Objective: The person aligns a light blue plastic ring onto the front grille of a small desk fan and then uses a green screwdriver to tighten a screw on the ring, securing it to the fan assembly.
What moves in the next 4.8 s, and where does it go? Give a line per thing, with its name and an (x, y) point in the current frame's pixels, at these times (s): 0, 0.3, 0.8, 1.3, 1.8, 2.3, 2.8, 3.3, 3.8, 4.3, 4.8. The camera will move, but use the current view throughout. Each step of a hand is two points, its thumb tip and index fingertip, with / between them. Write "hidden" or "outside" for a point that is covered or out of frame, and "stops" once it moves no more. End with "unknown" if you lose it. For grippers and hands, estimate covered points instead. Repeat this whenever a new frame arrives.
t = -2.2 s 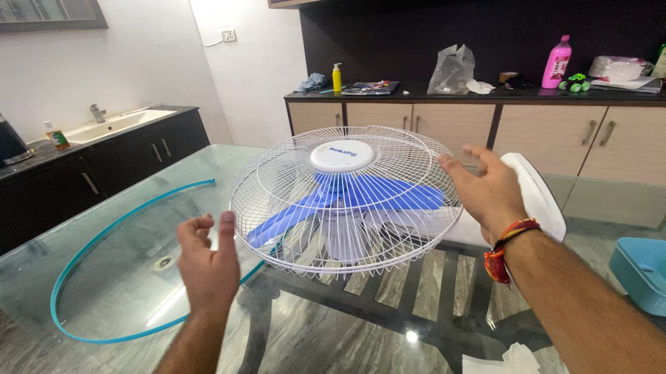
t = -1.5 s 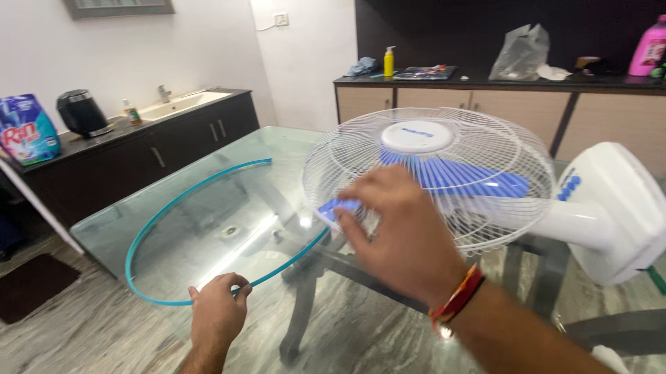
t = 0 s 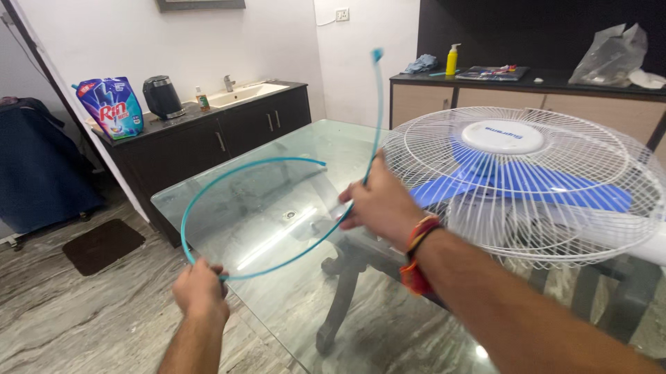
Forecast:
light blue plastic ring: (245, 276) (307, 239) (412, 245) (459, 254) (445, 249) (453, 251) (446, 256) (451, 240) (454, 258) (463, 251) (455, 258)
left hand: (204, 261)/(210, 264) (249, 211)/(257, 211) (321, 191)/(328, 191) (353, 187)/(352, 183) (350, 195)/(349, 189) (356, 200)/(360, 197) (351, 200)/(356, 191) (353, 194)/(356, 188) (352, 198)/(362, 194) (360, 198)/(367, 193) (366, 211)/(347, 191)
right hand: (356, 186)/(383, 151) (456, 147)/(461, 125) (643, 178)/(634, 175) outside/(656, 204) (637, 191)/(658, 176) (632, 191)/(625, 183) (618, 199)/(617, 184) (622, 196)/(610, 189) (621, 207)/(623, 195) (628, 200)/(624, 190) (632, 201)/(638, 190)

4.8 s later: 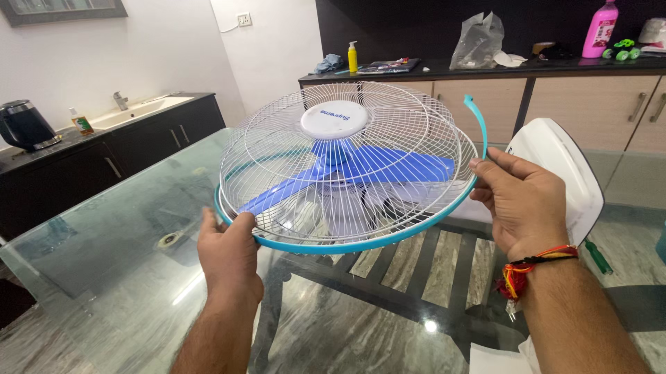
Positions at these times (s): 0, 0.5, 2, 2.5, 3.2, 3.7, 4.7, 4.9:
light blue plastic ring: (312, 249) (314, 250) (326, 297) (334, 322) (336, 340) (324, 331) (326, 315) (321, 315)
white desk fan with blue blades and wire grille: (346, 163) (346, 162) (348, 169) (350, 176) (352, 175) (347, 175) stops
left hand: (250, 216)/(233, 199) (253, 217)/(227, 192) (274, 254)/(239, 227) (281, 275)/(250, 247) (276, 277)/(257, 264) (246, 273)/(240, 269) (265, 276)/(249, 254) (268, 273)/(259, 258)
right hand: (477, 165)/(484, 154) (477, 163)/(480, 157) (472, 192)/(483, 169) (477, 217)/(491, 192) (480, 220)/(492, 200) (484, 214)/(490, 200) (484, 211)/(487, 200) (469, 225)/(481, 193)

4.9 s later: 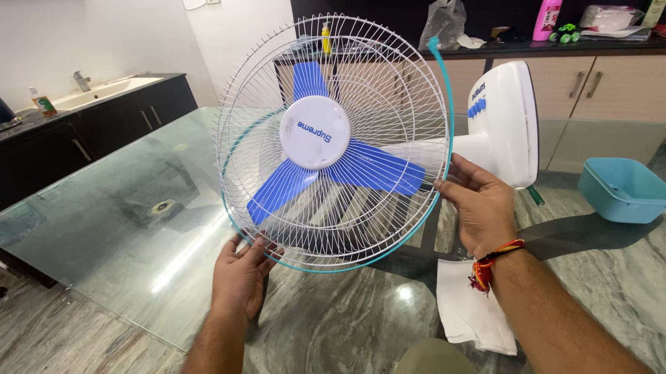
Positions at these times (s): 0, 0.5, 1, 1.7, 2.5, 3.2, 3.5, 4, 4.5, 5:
left hand: (260, 240)/(249, 228) (282, 241)/(254, 226) (285, 255)/(259, 226) (281, 249)/(259, 233) (278, 245)/(259, 235) (271, 245)/(267, 237) stops
right hand: (439, 181)/(448, 155) (433, 192)/(446, 170) (432, 205)/(443, 175) (436, 196)/(442, 172) (432, 196)/(459, 158) (441, 199)/(449, 171) (445, 199)/(449, 174) (444, 195)/(447, 172) (444, 190)/(448, 170) (444, 189)/(447, 169)

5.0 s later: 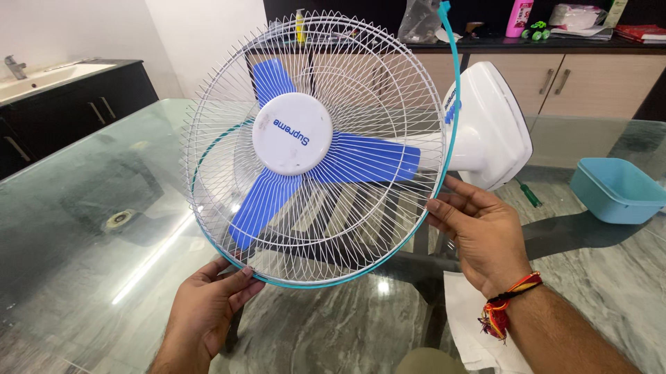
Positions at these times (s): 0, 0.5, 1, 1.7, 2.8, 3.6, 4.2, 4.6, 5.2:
light blue plastic ring: (300, 287) (301, 287) (299, 287) (297, 285) (295, 289) (287, 298) stops
white desk fan with blue blades and wire grille: (311, 148) (311, 148) (308, 149) (309, 147) (311, 152) (303, 165) stops
left hand: (245, 267)/(246, 257) (246, 271)/(235, 259) (242, 272)/(236, 260) (233, 264)/(237, 256) (232, 267)/(239, 263) (207, 274)/(222, 271) stops
right hand: (437, 203)/(438, 180) (437, 199)/(441, 178) (435, 198)/(436, 179) (432, 197)/(434, 188) (428, 201)/(434, 171) (438, 186)/(437, 167) (433, 193)/(433, 170) (437, 192)/(439, 167) (440, 182)/(440, 163)

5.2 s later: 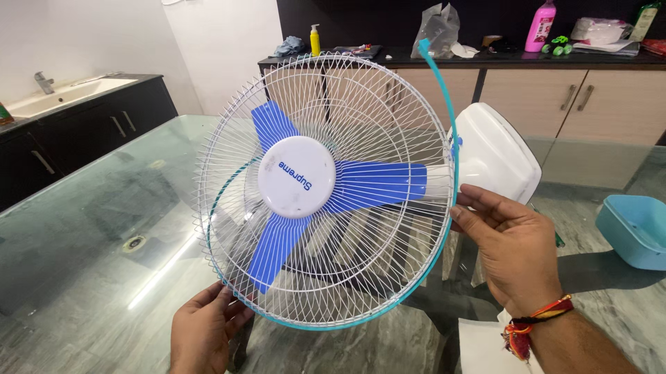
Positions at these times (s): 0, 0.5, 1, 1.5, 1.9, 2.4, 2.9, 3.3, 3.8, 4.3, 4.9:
left hand: (224, 289)/(232, 285) (226, 290)/(234, 284) (228, 290)/(231, 283) (231, 290)/(235, 281) (228, 289)/(227, 278) (228, 288)/(222, 273) (219, 284)/(217, 268) (213, 269)/(218, 263) (207, 262)/(211, 253) (205, 248)/(209, 235) (200, 240)/(208, 218)
right hand: (459, 211)/(460, 189) (461, 212)/(461, 190) (462, 210)/(460, 193) (462, 208)/(460, 190) (461, 208)/(457, 194) (461, 193)/(457, 182) (463, 176)/(456, 168) (463, 172)/(457, 150) (461, 162)/(455, 150) (460, 156)/(454, 141) (456, 145)/(450, 131)

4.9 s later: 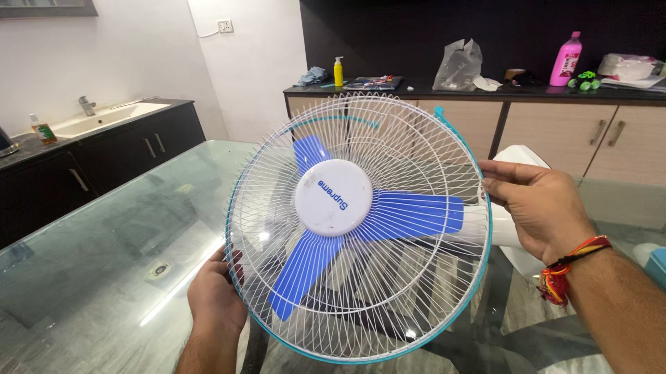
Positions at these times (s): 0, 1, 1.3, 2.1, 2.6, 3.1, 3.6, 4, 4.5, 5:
light blue plastic ring: (325, 360) (325, 360) (330, 363) (336, 366) (335, 364) (334, 364) (310, 360) (314, 359) (297, 361) (286, 351)
white desk fan with blue blades and wire grille: (356, 218) (355, 219) (358, 220) (365, 221) (366, 219) (365, 221) (361, 227) (363, 223) (362, 233) (360, 231)
left hand: (226, 265)/(234, 242) (220, 236)/(231, 227) (221, 233)/(231, 225) (223, 228)/(232, 229) (224, 227)/(232, 228) (225, 226)/(230, 217) (213, 220)/(230, 221) (228, 188)/(243, 196) (249, 178)/(246, 184) (254, 170)/(248, 171)
right hand: (486, 185)/(479, 170) (492, 186)/(480, 174) (491, 186)/(482, 171) (498, 184)/(489, 171) (498, 185)/(489, 172) (496, 175)/(488, 165) (491, 175)/(483, 166) (491, 167)/(478, 158) (482, 162)/(476, 165) (482, 168)/(470, 174)

